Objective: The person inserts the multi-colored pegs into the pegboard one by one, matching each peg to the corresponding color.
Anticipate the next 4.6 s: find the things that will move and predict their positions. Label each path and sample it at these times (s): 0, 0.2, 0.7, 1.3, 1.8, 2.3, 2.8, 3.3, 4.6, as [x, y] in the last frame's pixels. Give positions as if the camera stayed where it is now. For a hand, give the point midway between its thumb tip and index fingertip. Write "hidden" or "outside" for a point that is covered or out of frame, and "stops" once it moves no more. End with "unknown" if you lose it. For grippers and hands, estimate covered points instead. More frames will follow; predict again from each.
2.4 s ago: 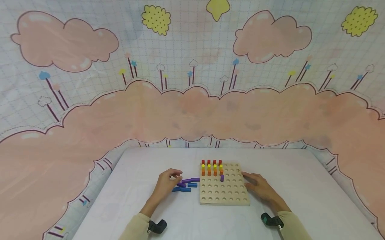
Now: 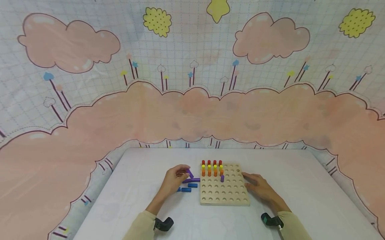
purple peg: [190, 174] [194, 173] [203, 173] [213, 177] [217, 178] stops
left hand: [185, 171] [189, 170] [200, 171] [211, 176] [214, 177] [215, 177] [213, 178] [204, 173] [183, 179]

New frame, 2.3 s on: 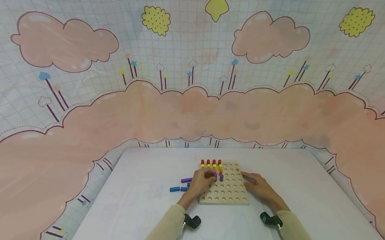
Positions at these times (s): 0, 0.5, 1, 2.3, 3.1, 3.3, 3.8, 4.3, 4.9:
purple peg: [185, 180] [185, 180] [185, 180] [185, 180] [182, 180] [180, 177] [178, 173] [185, 170] [197, 171]
left hand: [212, 176] [210, 177] [201, 171] [180, 177] [179, 179] [177, 177] [176, 173] [183, 170] [195, 171]

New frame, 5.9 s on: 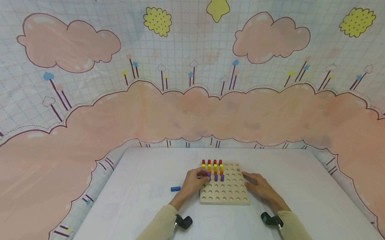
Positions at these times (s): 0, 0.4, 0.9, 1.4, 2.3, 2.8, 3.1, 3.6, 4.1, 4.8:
purple peg: [196, 180] [196, 180] [196, 180] [196, 180] [196, 180] [195, 179] [195, 179] [186, 175] [188, 173] [194, 173]
left hand: [206, 176] [206, 176] [206, 178] [203, 175] [188, 177] [188, 178] [187, 178] [181, 171] [182, 169] [190, 169]

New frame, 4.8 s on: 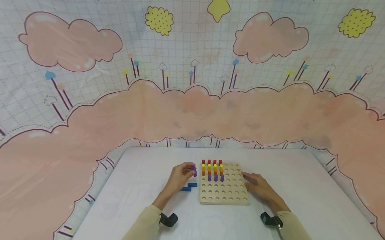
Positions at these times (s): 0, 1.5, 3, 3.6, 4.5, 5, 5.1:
purple peg: [195, 172] [204, 176] stops
blue peg: [176, 188] [176, 188] [176, 188] [176, 188] [185, 177] [200, 172] [204, 172]
left hand: [191, 168] [202, 175] [173, 186] [172, 188] [182, 177] [198, 173] [201, 173]

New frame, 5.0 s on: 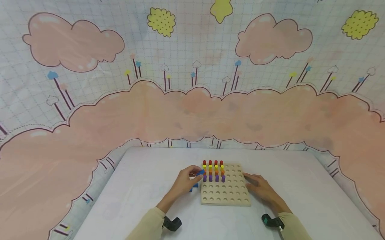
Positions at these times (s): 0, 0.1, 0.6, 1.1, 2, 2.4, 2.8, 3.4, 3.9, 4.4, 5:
blue peg: [200, 173] [204, 173] [214, 174] [221, 177] [225, 181] [225, 183] stops
left hand: [198, 173] [201, 174] [211, 174] [217, 179] [221, 183] [221, 183] [219, 180] [205, 173] [190, 175] [184, 184] [182, 190]

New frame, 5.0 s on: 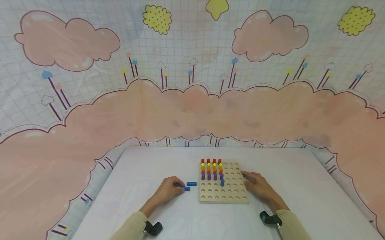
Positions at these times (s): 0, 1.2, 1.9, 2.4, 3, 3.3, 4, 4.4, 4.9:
blue peg: [185, 189] [190, 171] [204, 172] [210, 174] [215, 178] [215, 179] [214, 183] stops
left hand: [181, 188] [187, 172] [201, 174] [207, 176] [212, 179] [212, 181] [209, 180] [200, 178] [190, 178]

